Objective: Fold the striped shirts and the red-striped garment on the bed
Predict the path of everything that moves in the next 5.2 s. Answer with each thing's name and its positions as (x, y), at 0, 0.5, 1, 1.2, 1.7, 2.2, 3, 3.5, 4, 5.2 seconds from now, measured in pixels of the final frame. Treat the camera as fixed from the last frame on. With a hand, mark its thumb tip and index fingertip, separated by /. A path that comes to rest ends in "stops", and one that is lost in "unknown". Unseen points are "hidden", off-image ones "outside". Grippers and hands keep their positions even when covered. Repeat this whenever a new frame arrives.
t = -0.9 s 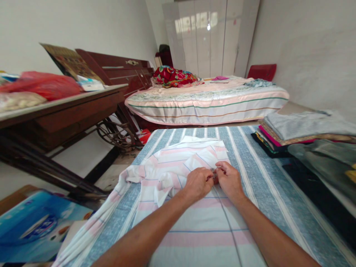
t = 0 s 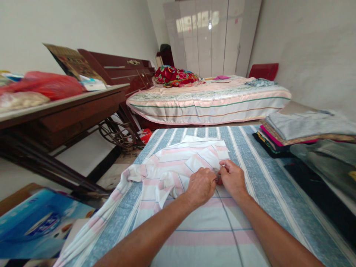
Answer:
white and pink striped long-sleeve shirt: (192, 202) (193, 203) (193, 210) (193, 213) (192, 221) (192, 218) (191, 217) (192, 217) (195, 222) (199, 227)
left hand: (214, 181)/(214, 185) (216, 190)/(215, 190) (214, 195)/(214, 195) (213, 200)/(214, 199) (176, 220)/(178, 207) (167, 210)/(174, 194) (162, 220)/(165, 225) (181, 211)/(180, 211) (206, 195)/(197, 181) (208, 179)/(195, 168)
right hand: (222, 167)/(218, 164) (219, 167)/(216, 167) (215, 174)/(211, 171) (214, 176)/(211, 172) (212, 179)/(209, 174) (212, 180)/(209, 177) (215, 181)/(209, 176) stops

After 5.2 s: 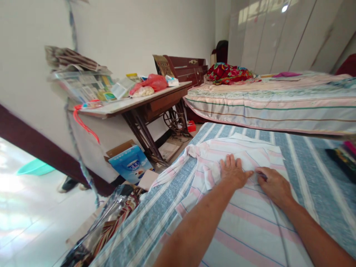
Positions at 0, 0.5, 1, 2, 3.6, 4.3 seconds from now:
white and pink striped long-sleeve shirt: (235, 204) (233, 196) (230, 198) (227, 194) hidden (236, 202)
left hand: (253, 170)/(239, 159) (251, 169)/(237, 157) (209, 172)/(206, 170) (192, 189)/(188, 196) unknown
right hand: (260, 176)/(255, 171) (260, 174)/(253, 169) (260, 175)/(253, 170) (243, 162)/(243, 157) unknown

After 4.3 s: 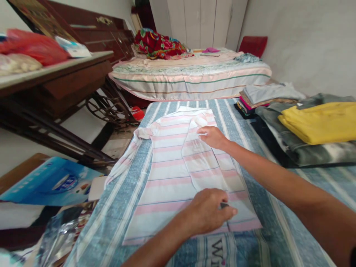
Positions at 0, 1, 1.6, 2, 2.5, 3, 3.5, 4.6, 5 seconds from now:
white and pink striped long-sleeve shirt: (189, 159) (189, 163) (189, 169) (188, 167) (188, 164) (188, 166) stops
left hand: (234, 211)/(230, 211) (204, 187)/(205, 180) (212, 187)/(206, 173) (206, 185)/(205, 172) (208, 187)/(205, 172) (208, 185)/(205, 170) (229, 187)/(221, 169) (225, 190)/(213, 170) (229, 195)/(217, 173)
right hand: (201, 137)/(196, 135) (217, 235)/(207, 228) (216, 242)/(207, 232) (220, 233)/(212, 232) (218, 239)/(208, 231) (230, 232)/(219, 225) (241, 222)/(232, 215) (229, 239)/(226, 228) (229, 238)/(225, 227)

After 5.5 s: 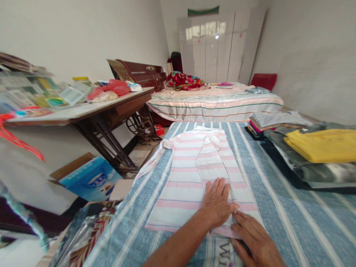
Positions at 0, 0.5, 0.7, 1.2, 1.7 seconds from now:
left hand: (239, 204)/(229, 185) (240, 187)/(225, 171) (241, 187)/(226, 171) (245, 190)/(232, 174) (247, 196)/(235, 178)

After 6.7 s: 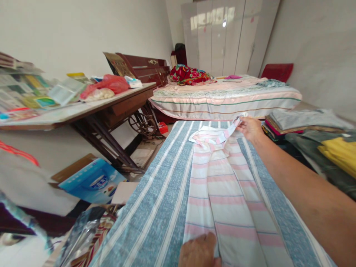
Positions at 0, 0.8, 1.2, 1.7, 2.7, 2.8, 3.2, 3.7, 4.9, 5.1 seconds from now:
white and pink striped long-sleeve shirt: (220, 185) (225, 183) (223, 186) (220, 182) (213, 167) stops
right hand: (239, 119)/(242, 116) (255, 144)/(257, 144) (254, 152)/(254, 154) (238, 166)/(235, 162) (188, 140)/(189, 138) (190, 138)/(193, 137) (200, 136)/(202, 136) (192, 135)/(194, 133) (190, 128)/(192, 128) (191, 128)/(193, 128)

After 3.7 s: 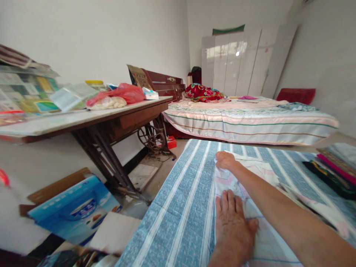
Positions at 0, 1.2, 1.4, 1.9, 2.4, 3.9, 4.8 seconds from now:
white and pink striped long-sleeve shirt: (251, 222) (249, 220) (249, 220) (249, 218) (245, 213) (242, 211) (242, 210)
left hand: (259, 219)/(239, 197) (250, 212)/(233, 195) (248, 212)/(231, 195) (218, 183)/(216, 180) (214, 167)/(213, 167) (217, 150)/(215, 151) (218, 155)/(217, 155)
right hand: (214, 161)/(216, 158) (210, 151)/(212, 150) (211, 151)/(213, 150) (233, 164)/(236, 165) (240, 169)/(243, 171) (244, 170)/(246, 173) (245, 169)/(246, 172)

